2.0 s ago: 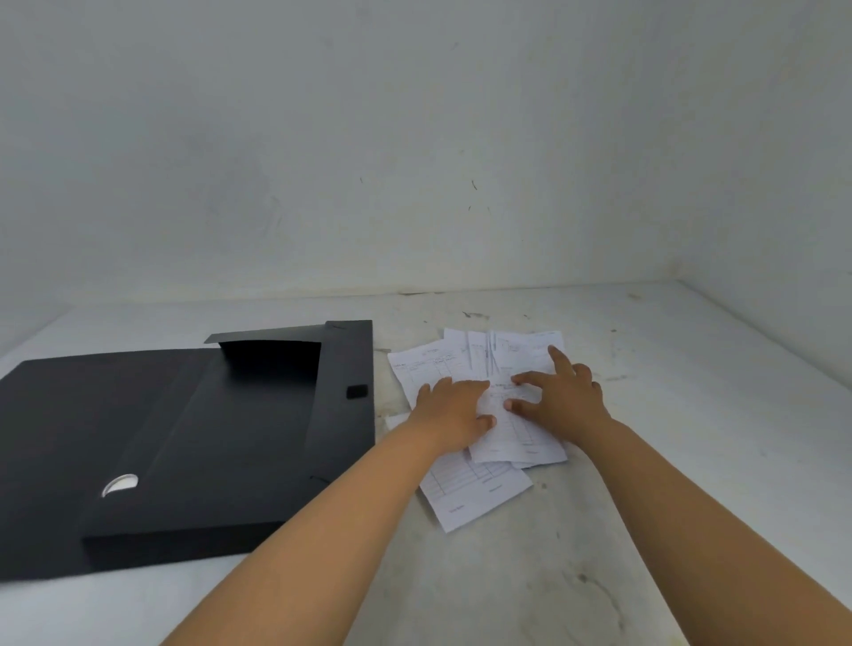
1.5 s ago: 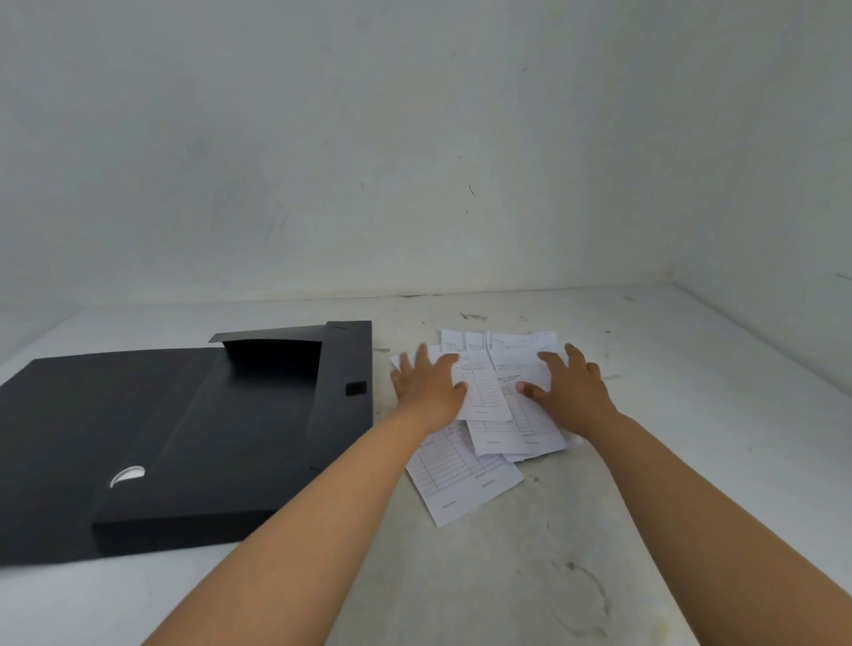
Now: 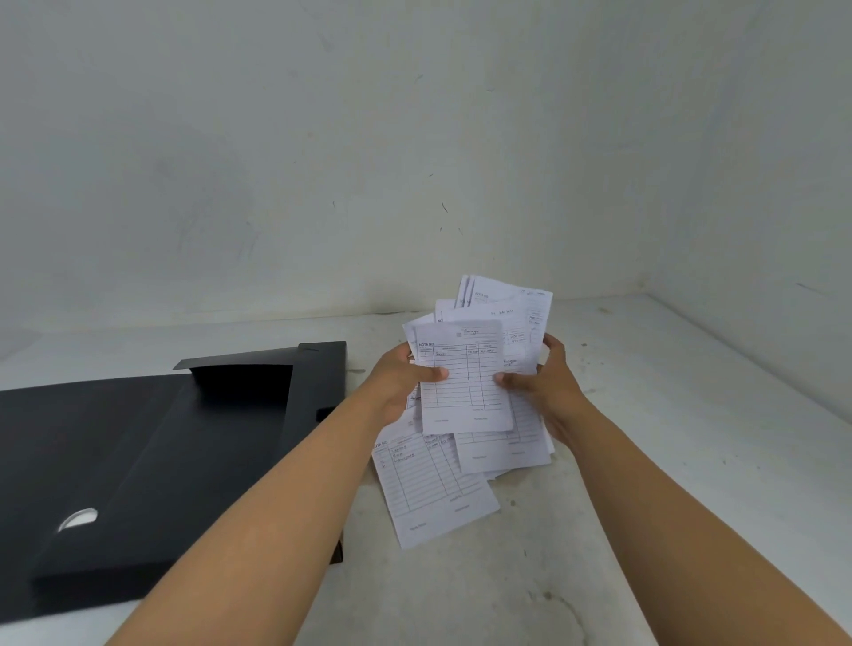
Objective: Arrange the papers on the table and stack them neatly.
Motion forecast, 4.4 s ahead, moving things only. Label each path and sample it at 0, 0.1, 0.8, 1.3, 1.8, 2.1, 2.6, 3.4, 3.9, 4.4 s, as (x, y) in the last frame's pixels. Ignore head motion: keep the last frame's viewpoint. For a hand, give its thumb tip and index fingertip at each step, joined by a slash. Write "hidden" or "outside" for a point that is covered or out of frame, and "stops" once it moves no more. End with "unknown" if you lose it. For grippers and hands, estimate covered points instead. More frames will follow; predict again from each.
stack of white paper forms: (487, 374) (488, 374) (505, 380) (520, 378) (514, 374) (490, 372) (473, 348) (476, 337) (475, 336) (462, 354)
single white paper form: (431, 487) (431, 487) (434, 479) (399, 365) (443, 407) (455, 405) hidden hidden hidden hidden
left hand: (450, 378)/(441, 351) (449, 377)/(439, 348) (407, 441)/(404, 371) (373, 319)/(366, 285) (433, 354)/(399, 333) (448, 354)/(422, 340) (446, 339)/(435, 321) (421, 370)/(417, 364) (422, 369)/(409, 347) (434, 367)/(364, 328)
right hand: (491, 380)/(528, 339) (492, 380)/(517, 343) (519, 388)/(526, 354) (533, 389)/(537, 352) (520, 388)/(520, 354) (510, 387)/(504, 352) (492, 365)/(499, 326) (495, 370)/(525, 327) (502, 368)/(522, 328) (496, 388)/(520, 323)

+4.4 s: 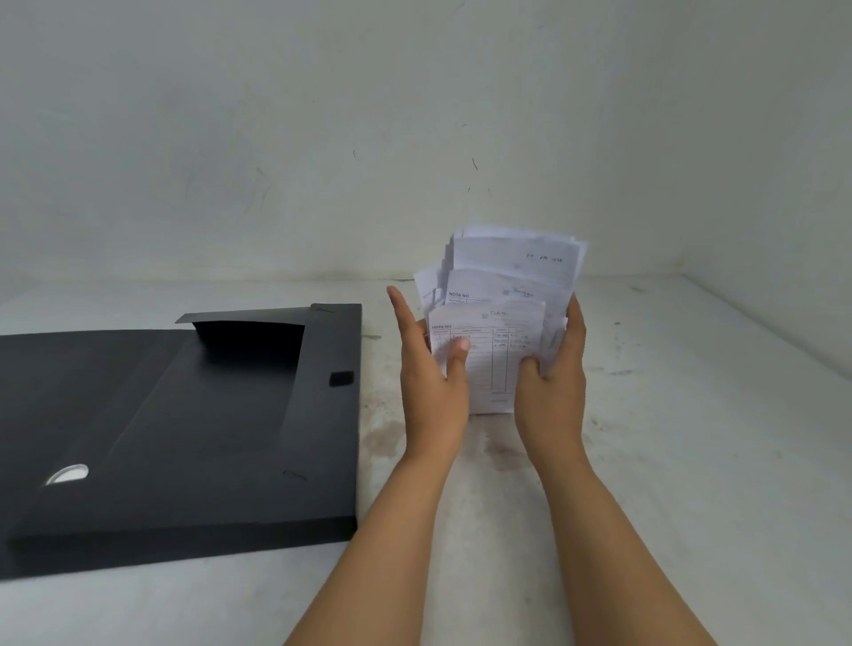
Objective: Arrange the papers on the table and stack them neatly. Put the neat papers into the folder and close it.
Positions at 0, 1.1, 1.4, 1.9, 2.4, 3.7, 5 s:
stack of white paper forms: (501, 320) (503, 344) (507, 353) (504, 358) (499, 332) (500, 355) (517, 329)
left hand: (467, 333)/(392, 283) (475, 351)/(482, 297) (479, 347)/(460, 264) (468, 335)/(450, 307) (459, 332)/(443, 295) (475, 341)/(468, 271) (462, 364)/(468, 343)
right hand: (534, 361)/(567, 288) (534, 350)/(550, 267) (541, 349)/(545, 296) (544, 353)/(571, 304) (522, 351)/(532, 328) (521, 342)/(520, 290) (554, 362)/(543, 350)

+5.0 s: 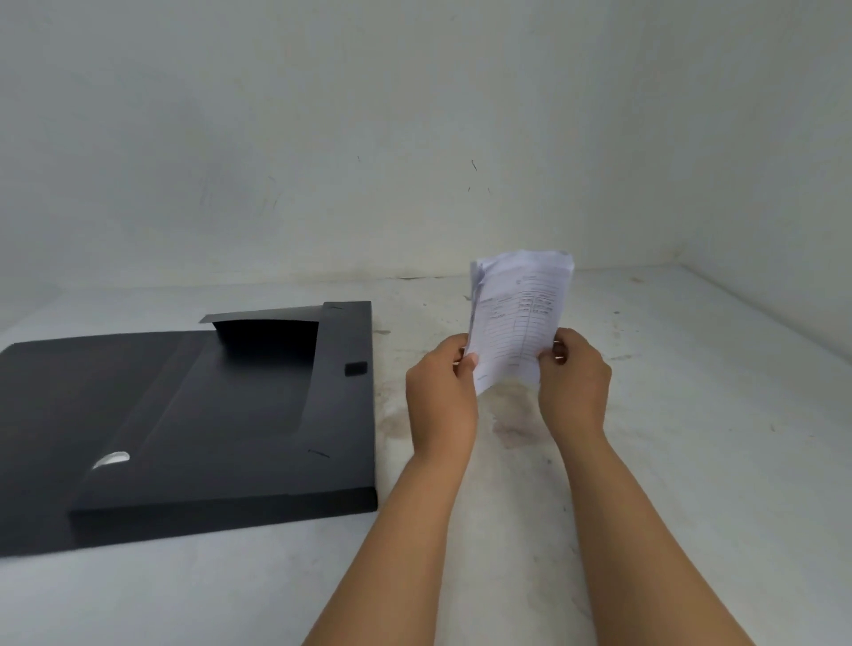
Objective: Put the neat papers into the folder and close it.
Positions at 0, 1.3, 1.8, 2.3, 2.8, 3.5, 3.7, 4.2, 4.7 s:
stack of white paper forms: (516, 317) (277, 400) (289, 404) (280, 408) (280, 408) (280, 408) (280, 408) hidden hidden
black box folder: (193, 421) (193, 421) (193, 421) (193, 421) (204, 413) (291, 394) (315, 389) (320, 400) (319, 392)
left hand: (467, 351)/(472, 332) (267, 430)/(272, 399) (290, 425)/(275, 428) (39, 474)/(19, 458) outside (77, 419)/(81, 368) (156, 446)/(165, 403) (228, 498)/(235, 445) (231, 499)/(239, 447)
right hand: (553, 347)/(543, 337) (325, 388)/(326, 382) (323, 393)/(324, 392) (324, 408)/(328, 417) (328, 397)/(330, 401) (326, 408)/(341, 377) (358, 414)/(368, 378) (327, 378)/(346, 342) (323, 397)/(348, 365)

